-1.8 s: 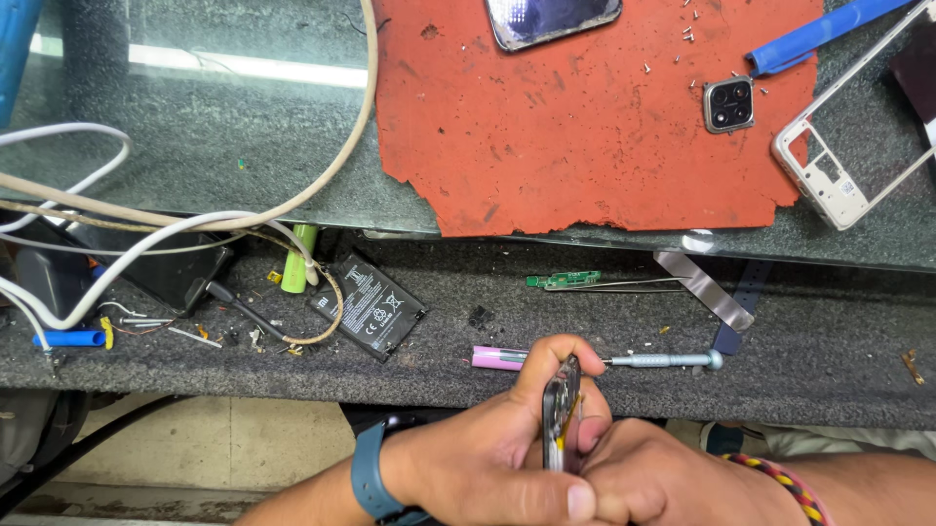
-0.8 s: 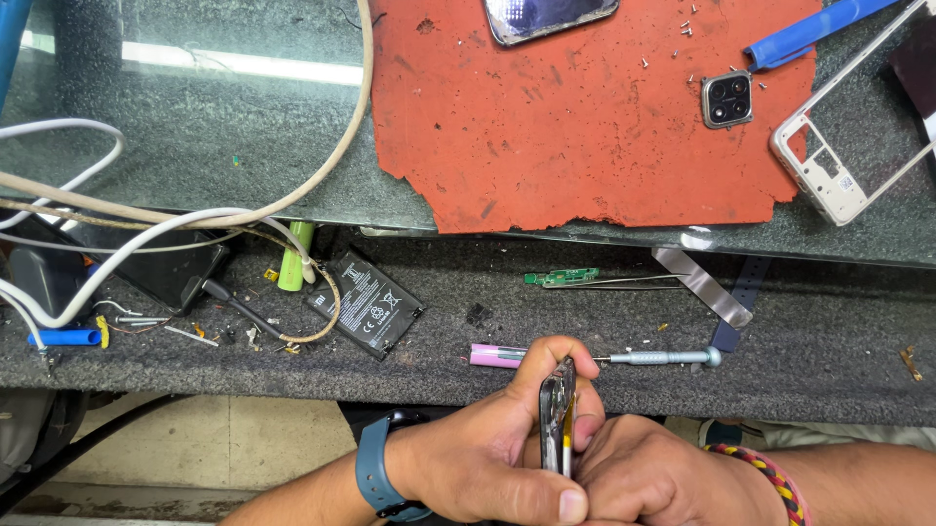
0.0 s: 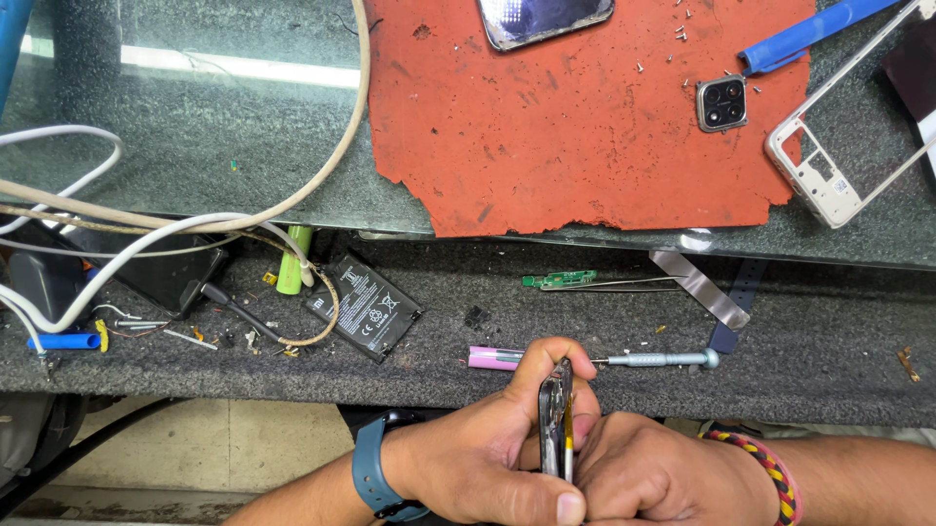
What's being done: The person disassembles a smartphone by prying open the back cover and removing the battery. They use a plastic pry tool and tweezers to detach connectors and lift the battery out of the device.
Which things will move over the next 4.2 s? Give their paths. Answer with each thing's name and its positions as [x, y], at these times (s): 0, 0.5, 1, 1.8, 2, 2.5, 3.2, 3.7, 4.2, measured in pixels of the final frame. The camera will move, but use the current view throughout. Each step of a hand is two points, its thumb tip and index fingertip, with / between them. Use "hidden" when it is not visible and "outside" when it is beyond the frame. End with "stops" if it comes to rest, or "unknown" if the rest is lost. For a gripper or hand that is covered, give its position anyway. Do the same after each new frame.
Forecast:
opened smartphone chassis: [553, 435] [552, 434] [528, 444] [504, 406] [544, 410] [500, 348] [503, 246] [555, 223] [554, 197]
silver battery with yellow edges: [569, 441] [572, 440] [607, 467] [608, 373] [636, 400] [784, 283] outside stops
short orange flex cable: hidden hidden [553, 480] [530, 415] [563, 432] [527, 349] [551, 266] [569, 206] [566, 183]
left hand: [569, 511]/[587, 385] [567, 509]/[589, 380] [532, 484]/[580, 333] [505, 376]/[545, 334] [521, 393]/[553, 383] [465, 347]/[498, 308] [430, 286]/[452, 214] [505, 317]/[498, 253] [484, 323]/[465, 274]
right hand: outside/[660, 510] outside/[664, 507] outside/[749, 489] [623, 363]/[598, 331] [656, 373]/[608, 341] [811, 277]/[769, 215] outside [650, 286]/[675, 245] [671, 241]/[692, 213]

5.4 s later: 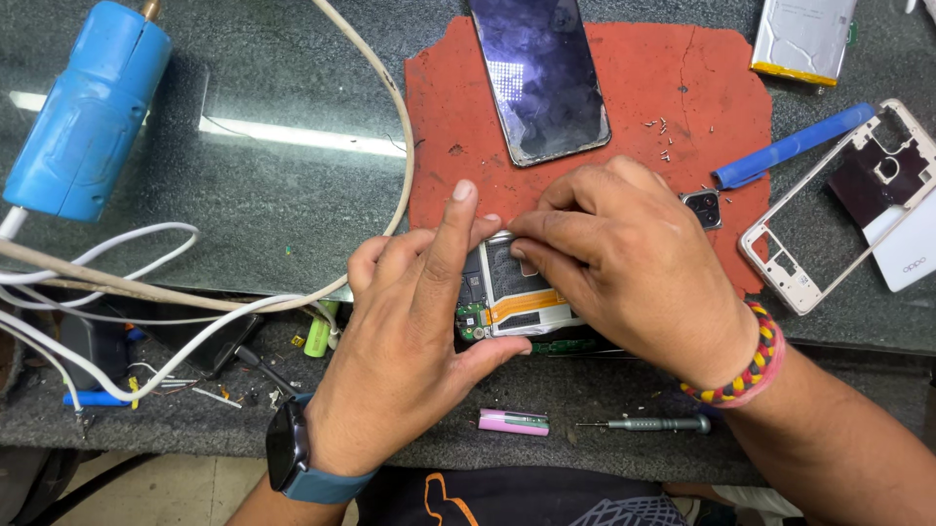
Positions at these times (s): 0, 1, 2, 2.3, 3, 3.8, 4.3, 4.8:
opened smartphone chassis: [526, 281] [570, 277] [586, 275] [584, 278] [594, 276] [592, 279] [590, 284] [569, 290]
left hand: [526, 358]/[459, 186] [530, 349]/[512, 207] [570, 249]/[594, 222] [568, 249]/[588, 225] [578, 254]/[602, 223] [571, 261]/[572, 250] [574, 265]/[586, 245] [548, 250]/[580, 241]
right hand: [524, 256]/[522, 228] [598, 243]/[594, 228] [618, 316]/[646, 257] [613, 318]/[640, 253] [615, 318]/[634, 255] [612, 319]/[631, 253] stops

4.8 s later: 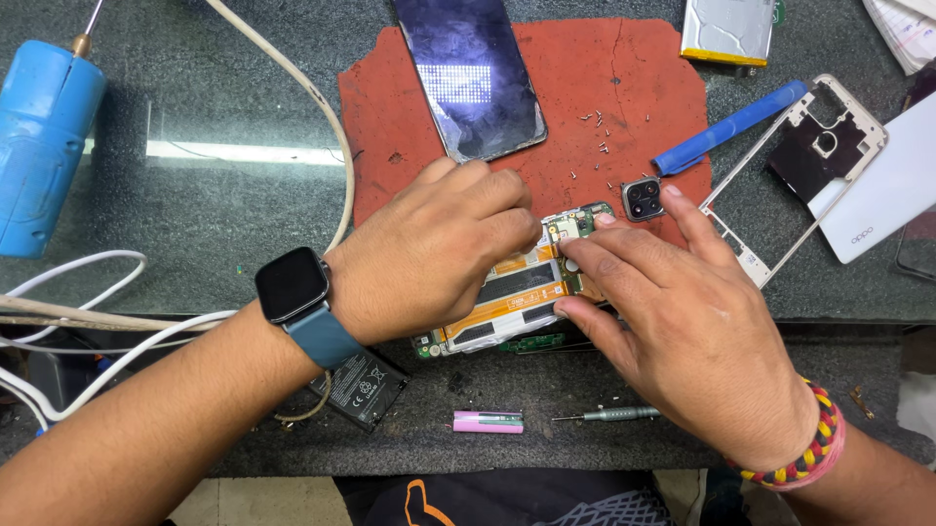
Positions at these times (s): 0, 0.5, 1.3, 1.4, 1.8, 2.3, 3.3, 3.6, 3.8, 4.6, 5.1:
opened smartphone chassis: [519, 285] [509, 292] [502, 285] [502, 287] [489, 292] [487, 293] [477, 300] [480, 300] [482, 299] [466, 319] [473, 319]
left hand: [497, 249]/[526, 236] [506, 303]/[522, 225] [480, 355]/[454, 212] [479, 357]/[455, 216] [476, 360]/[452, 213] [472, 361]/[446, 203] [476, 358]/[426, 185] [478, 357]/[434, 187] [476, 357]/[436, 191] [471, 357]/[411, 199] [475, 354]/[423, 186]
right hand: [561, 313]/[569, 248] [532, 273]/[544, 248] [527, 255]/[528, 245] [528, 260]/[526, 252] [511, 276]/[523, 257] [501, 265]/[494, 252] [491, 274]/[481, 255] [497, 266]/[482, 252] [497, 264]/[487, 253] [472, 271]/[466, 257] [463, 262]/[463, 246]

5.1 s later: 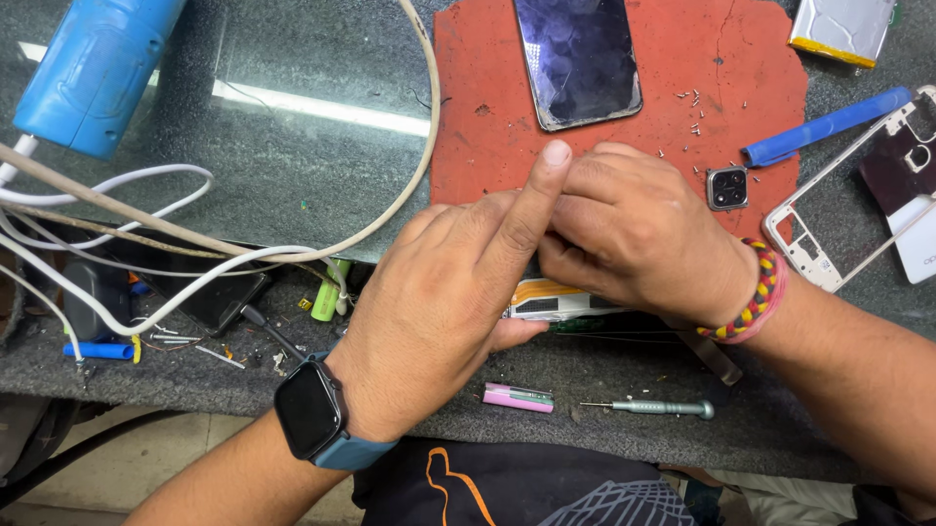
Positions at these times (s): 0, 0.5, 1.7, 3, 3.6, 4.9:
opened smartphone chassis: [559, 295] [571, 289] [552, 293] [562, 267] [584, 262] [586, 264]
left hand: [539, 332]/[549, 145] [534, 333]/[544, 145] [527, 338]/[550, 195] [533, 333]/[545, 213] [537, 327]/[553, 271] [527, 329]/[555, 274]
right hand: [538, 237]/[546, 220] [541, 251]/[581, 198] [574, 255]/[591, 237] [600, 309]/[617, 271] [680, 327]/[659, 299] [600, 378]/[649, 251]

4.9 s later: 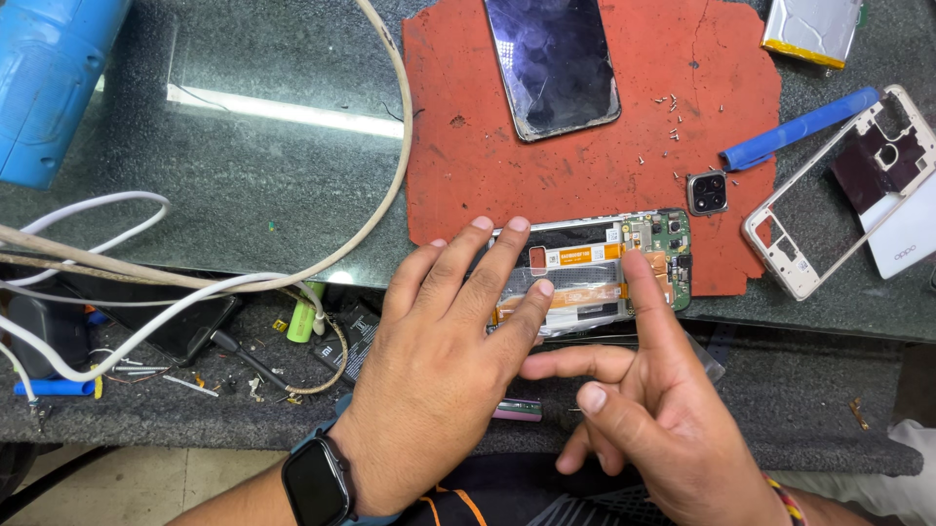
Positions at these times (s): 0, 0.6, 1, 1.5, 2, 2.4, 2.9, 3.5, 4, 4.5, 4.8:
left hand: [516, 345]/[542, 287] [514, 340]/[539, 285] [516, 340]/[540, 285] [517, 337]/[538, 283] [518, 336]/[537, 285] [519, 335]/[538, 284] [521, 332]/[537, 283] [525, 339]/[543, 287] [538, 355]/[543, 289] [568, 356]/[572, 260] [555, 357]/[556, 237]
right hand: [590, 391]/[634, 257] [678, 304]/[641, 244] [651, 323]/[635, 253] [638, 257]/[631, 248] [658, 268]/[620, 228] [661, 284]/[621, 238] [638, 296]/[624, 253] [640, 276]/[617, 241] [619, 287]/[547, 247] [681, 245]/[670, 199] [689, 360]/[682, 340]

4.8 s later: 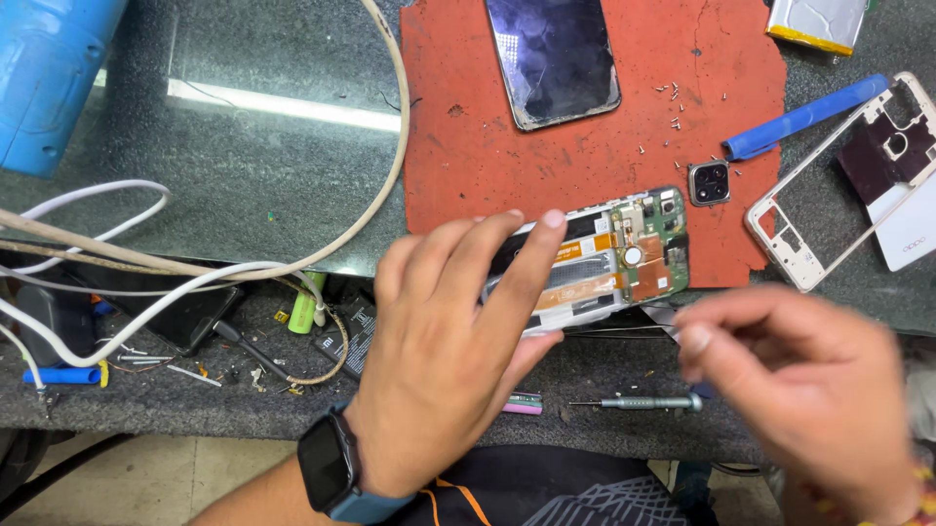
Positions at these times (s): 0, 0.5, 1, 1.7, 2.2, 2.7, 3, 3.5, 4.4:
opened smartphone chassis: [570, 266] [613, 332] [555, 408] [565, 399] [577, 364] [581, 382] [579, 389] [589, 414] [562, 402]
short orange flex cable: [582, 248] [582, 329] [534, 416] [551, 414] hidden hidden hidden hidden hidden
left hand: [553, 344]/[551, 219] [612, 423]/[539, 305] [485, 319]/[607, 312] [511, 361]/[594, 309] [537, 441]/[567, 308] [548, 469]/[572, 312] [543, 478]/[570, 315] [553, 502]/[582, 339] [527, 411]/[586, 336]
right hand: [692, 349]/[686, 330] [678, 383]/[640, 324] [612, 397]/[578, 357] [588, 434]/[668, 426] [587, 436]/[662, 406] [588, 444]/[659, 416] [579, 454]/[579, 425] [588, 462]/[582, 439] [557, 430]/[565, 403]

